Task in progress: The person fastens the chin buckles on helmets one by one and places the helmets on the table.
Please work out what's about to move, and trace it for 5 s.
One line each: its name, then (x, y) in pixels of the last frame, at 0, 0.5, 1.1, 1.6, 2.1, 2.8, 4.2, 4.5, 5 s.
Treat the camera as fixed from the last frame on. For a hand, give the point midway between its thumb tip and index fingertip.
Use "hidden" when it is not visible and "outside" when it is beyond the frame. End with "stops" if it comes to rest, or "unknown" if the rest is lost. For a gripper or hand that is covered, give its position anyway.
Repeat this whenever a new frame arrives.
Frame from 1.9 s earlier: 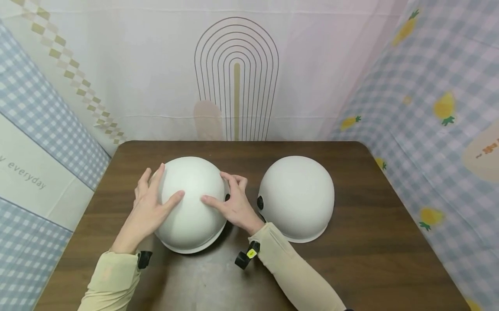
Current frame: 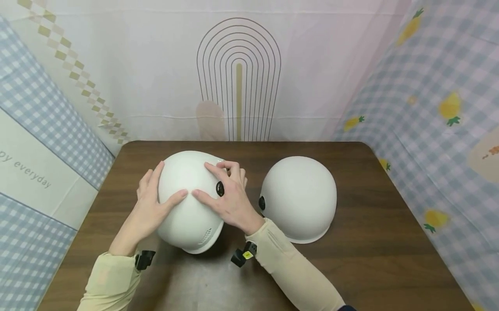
white helmet with chin strap: (191, 200) (190, 201) (185, 201) (185, 200) (185, 199) (184, 197) (183, 198) stops
left hand: (175, 175) (171, 175) (163, 175) (160, 173) (161, 171) (165, 173) (162, 171) (160, 172) (158, 175)
right hand: (202, 178) (200, 179) (197, 180) (204, 170) (200, 172) (209, 165) (208, 170) stops

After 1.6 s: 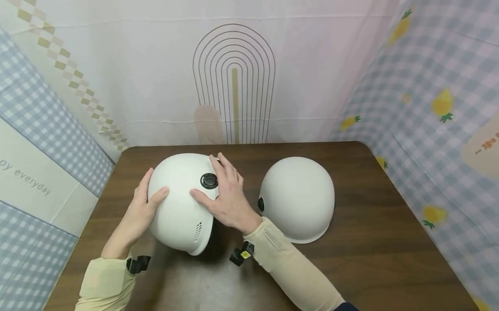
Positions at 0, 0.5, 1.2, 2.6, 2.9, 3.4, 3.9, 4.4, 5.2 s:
right hand: (203, 172) (199, 175) (207, 168) (207, 173) (206, 173) (204, 171) (199, 176) (195, 187) (188, 193)

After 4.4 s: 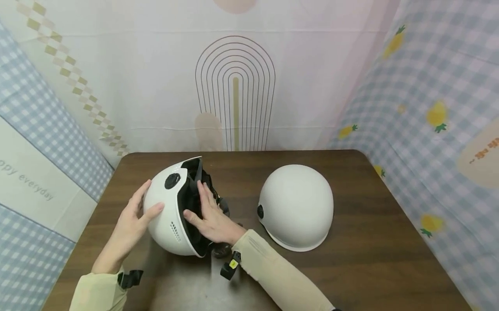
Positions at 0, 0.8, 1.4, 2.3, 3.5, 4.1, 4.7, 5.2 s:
white helmet with chin strap: (180, 207) (183, 213) (175, 212) (175, 210) (175, 212) (176, 214) (174, 212) (171, 213)
left hand: (159, 191) (159, 192) (144, 192) (142, 207) (147, 216) (145, 212) (139, 209) (135, 208)
right hand: (196, 194) (188, 200) (215, 202) (223, 201) (225, 195) (228, 219) (238, 216) (247, 210)

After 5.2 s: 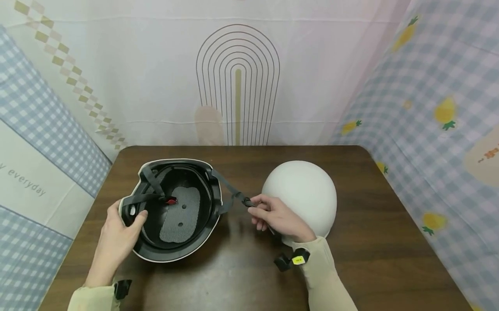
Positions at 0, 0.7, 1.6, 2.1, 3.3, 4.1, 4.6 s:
left hand: (135, 204) (165, 189) (170, 189) (171, 184) (169, 185) (181, 190) (184, 192)
right hand: (250, 207) (279, 181) (291, 172) (294, 168) (308, 165) (241, 178) (206, 196)

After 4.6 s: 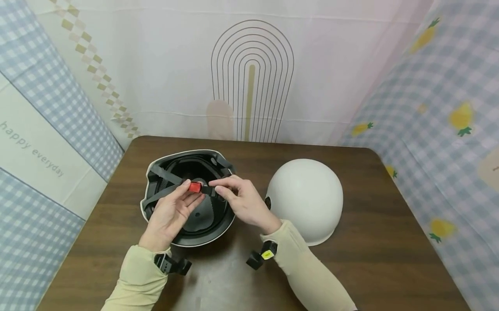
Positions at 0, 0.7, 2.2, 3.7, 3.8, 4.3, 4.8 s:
left hand: (193, 181) (193, 181) (193, 180) (198, 179) (198, 179) (186, 183) (184, 186)

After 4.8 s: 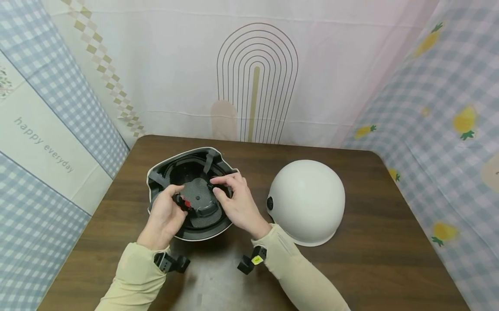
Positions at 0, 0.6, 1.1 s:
left hand: (188, 184) (169, 201) (127, 188)
right hand: (214, 186) (205, 196) (203, 187)

